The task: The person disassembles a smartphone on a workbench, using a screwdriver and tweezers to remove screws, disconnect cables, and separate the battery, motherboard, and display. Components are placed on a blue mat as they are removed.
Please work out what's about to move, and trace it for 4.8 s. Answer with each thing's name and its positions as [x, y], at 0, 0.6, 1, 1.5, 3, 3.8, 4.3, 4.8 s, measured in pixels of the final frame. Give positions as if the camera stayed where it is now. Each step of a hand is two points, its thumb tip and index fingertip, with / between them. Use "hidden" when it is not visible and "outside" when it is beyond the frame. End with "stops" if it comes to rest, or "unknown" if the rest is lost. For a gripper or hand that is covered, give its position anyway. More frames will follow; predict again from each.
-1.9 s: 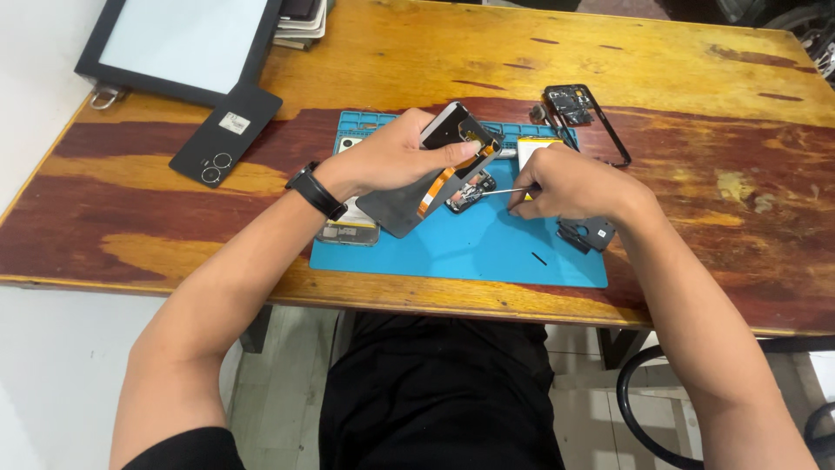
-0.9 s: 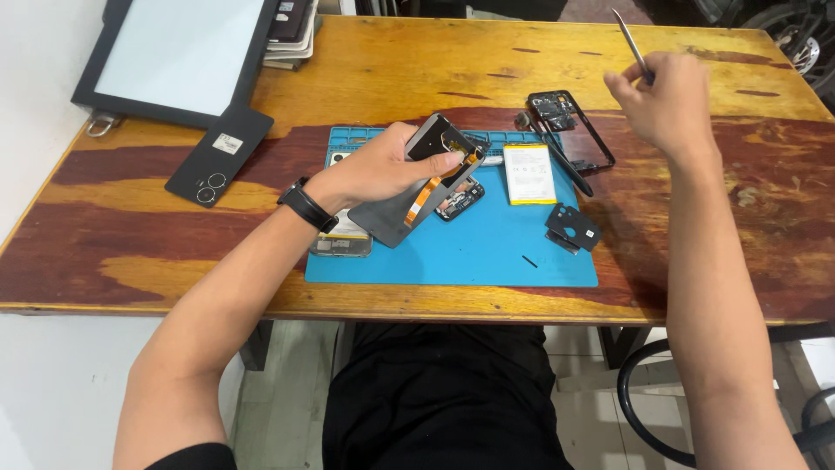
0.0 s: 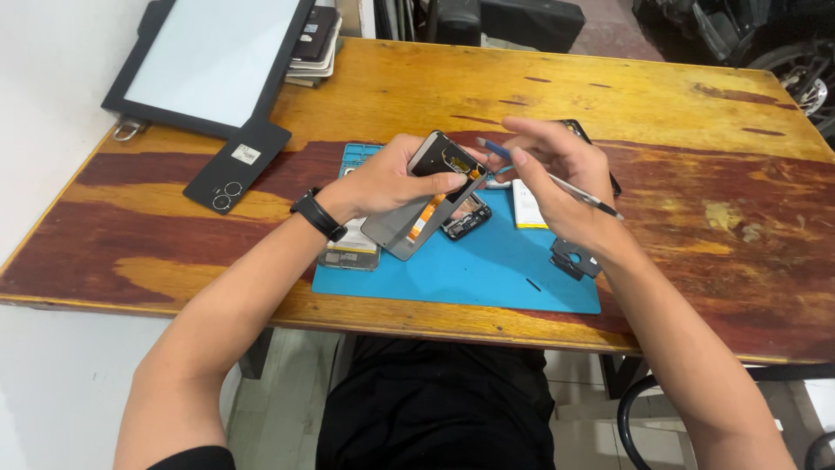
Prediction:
blue and silver pry tool: [551, 179] [551, 209] [559, 205] [553, 199] [548, 196] [549, 189] [565, 192] [545, 189]
left hand: [457, 181]/[477, 165] [456, 185]/[469, 172] [461, 194]/[473, 177] [462, 195]/[474, 176] [471, 200]/[480, 189] [470, 195]/[479, 186] [450, 166]/[461, 159] [449, 148]/[459, 144]
right hand: [513, 157]/[504, 138] [501, 189]/[490, 175] [507, 187]/[494, 176] [501, 181]/[488, 171] [499, 181]/[486, 168] [499, 175]/[487, 165] [512, 182]/[502, 173] [501, 165]/[485, 149]

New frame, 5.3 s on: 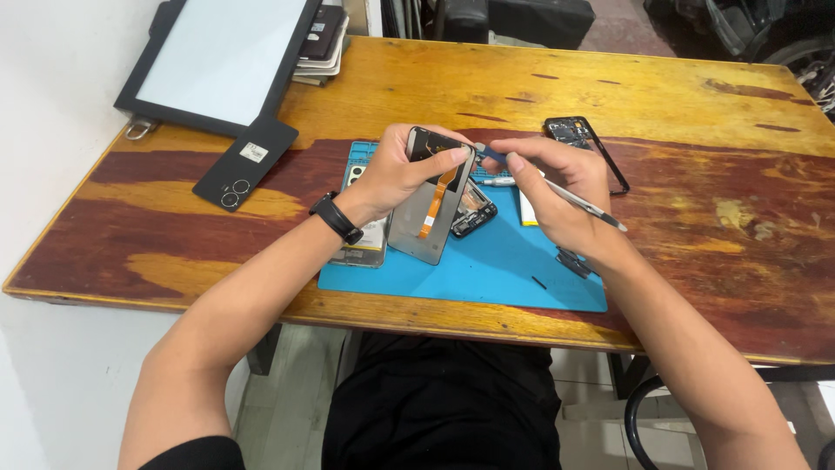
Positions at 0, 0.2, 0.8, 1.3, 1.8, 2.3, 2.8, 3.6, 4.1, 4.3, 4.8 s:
phone display panel with orange flex cable: [431, 195] [430, 194] [426, 187] [425, 185] [373, 142] [354, 177] [356, 193] hidden hidden hidden hidden
blue and silver pry tool: [553, 188] [550, 189] [520, 204] [520, 207] [504, 195] [481, 218] [541, 183] [518, 189] [485, 224] [461, 211] [503, 196]
black and silver phone midframe: [461, 200] [461, 200] [461, 200] [461, 200] [461, 200] [435, 192] [475, 165] [406, 175] [368, 208] [369, 208] [377, 202]
phone motherboard: hidden hidden hidden hidden [420, 164] [416, 167] hidden hidden [422, 214] [428, 216] [465, 194]
left hand: [460, 155]/[472, 151] [460, 156]/[472, 153] [450, 139]/[460, 135] [450, 139]/[454, 137] [346, 68]/[371, 61] [401, 137]/[366, 155] [405, 138]/[377, 154] [371, 80]/[438, 108] [373, 83]/[379, 151] [383, 86]/[375, 156] [400, 96]/[421, 125]
right hand: [509, 162]/[492, 144] [506, 165]/[490, 148] [486, 182]/[471, 167] [477, 190]/[468, 183] [468, 212]/[473, 175] [452, 228]/[462, 181] [506, 156]/[499, 163] [482, 178]/[468, 190] [447, 248]/[435, 217] [438, 238]/[431, 195] [474, 182]/[469, 178]

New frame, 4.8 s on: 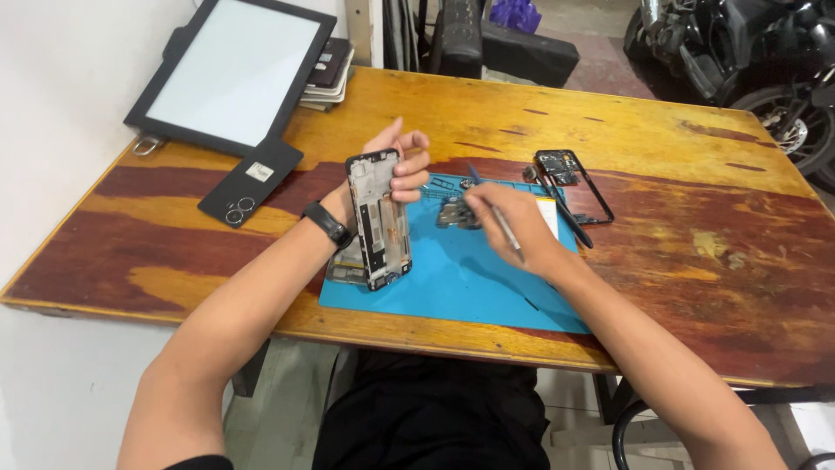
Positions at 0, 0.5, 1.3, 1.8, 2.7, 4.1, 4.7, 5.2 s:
blue and silver pry tool: [496, 215] [523, 201] [531, 183] [527, 193] [494, 188] [507, 201] [505, 198] [500, 212]
black and silver phone midframe: [380, 218] [395, 219] [415, 257] [465, 277] stops
phone motherboard: [461, 213] [479, 207] [472, 177] [449, 175] [428, 171] [436, 174] [440, 177] [441, 182]
left hand: [400, 120]/[420, 147] [443, 146]/[441, 189] [455, 181]/[463, 183] [454, 183]/[454, 177] [445, 165]/[430, 152] [456, 175]/[453, 163] [459, 182]/[458, 171] [457, 175]/[448, 171]
right hand: [469, 202]/[465, 198] [482, 189]/[487, 181] [503, 166]/[498, 152] [503, 170]/[484, 160] [504, 210]/[482, 162] [487, 201]/[477, 191] [485, 198]/[478, 188] [465, 214]/[468, 213]

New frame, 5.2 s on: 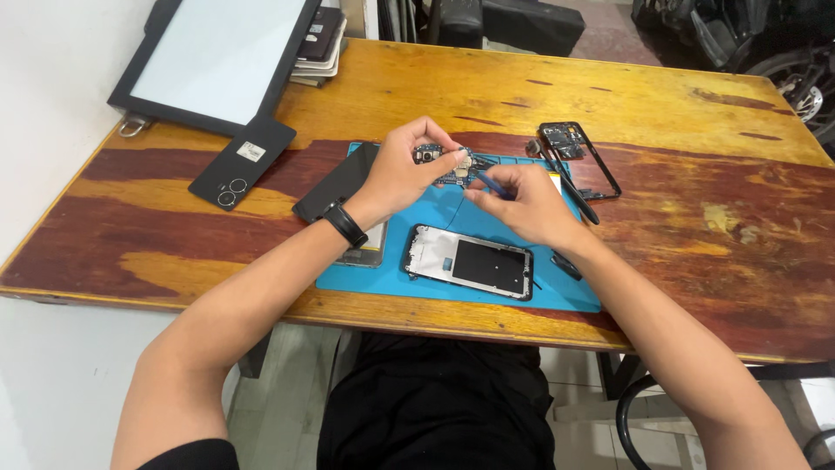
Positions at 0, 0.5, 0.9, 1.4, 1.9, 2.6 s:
blue and silver pry tool: [505, 195] [500, 193] [497, 196] [490, 234] [507, 209] [500, 190]
black and silver phone midframe: [468, 261] [468, 261] [468, 261] [466, 258] [473, 219] [450, 180]
phone motherboard: [444, 163] [445, 162] [437, 156] [428, 177] [426, 184] [426, 184]
left hand: [460, 156]/[450, 152] [464, 161]/[453, 147] [457, 163]/[450, 144] [443, 170]/[439, 156] [439, 137]/[441, 144] [443, 137]/[458, 110]
right hand: [468, 197]/[471, 195] [465, 194]/[469, 203] [464, 198]/[475, 210] [473, 299]/[460, 230] [476, 243]/[461, 192] [471, 199]/[473, 165]

